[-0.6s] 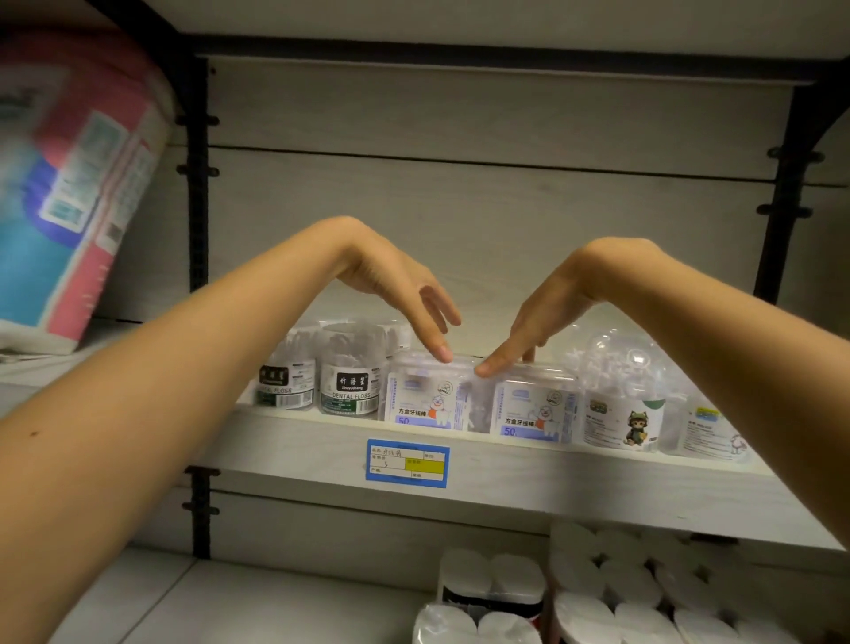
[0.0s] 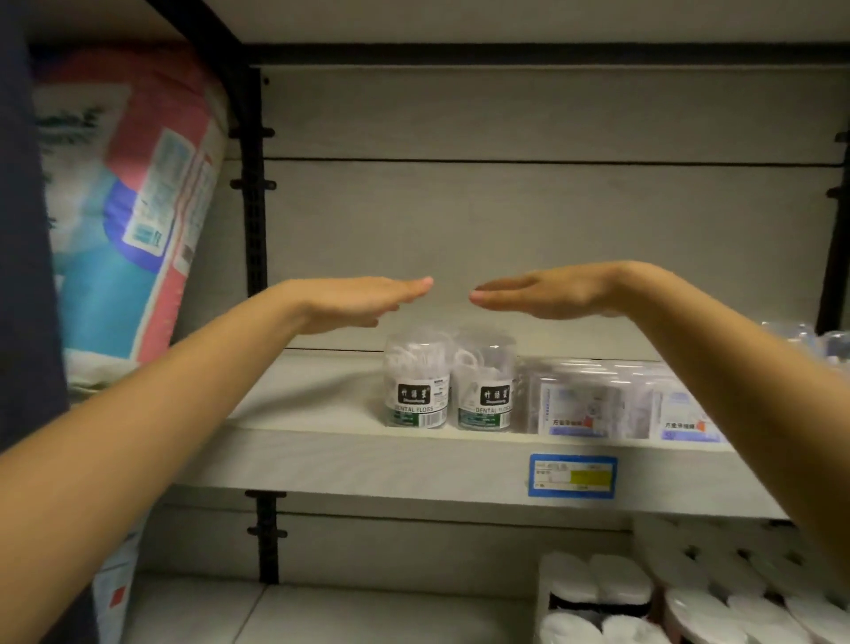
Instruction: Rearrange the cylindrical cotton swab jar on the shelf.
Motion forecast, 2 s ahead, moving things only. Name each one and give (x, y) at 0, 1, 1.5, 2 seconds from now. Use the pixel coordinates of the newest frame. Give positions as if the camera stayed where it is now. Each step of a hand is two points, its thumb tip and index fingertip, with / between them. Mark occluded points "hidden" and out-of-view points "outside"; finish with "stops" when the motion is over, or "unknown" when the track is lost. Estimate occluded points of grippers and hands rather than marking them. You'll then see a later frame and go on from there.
left hand: (436, 284)/(430, 290) (421, 315)/(435, 328) (416, 279)/(437, 298) (435, 291)/(444, 313)
right hand: (469, 298)/(463, 296) (460, 292)/(461, 325) (471, 258)/(477, 300) (459, 273)/(474, 317)

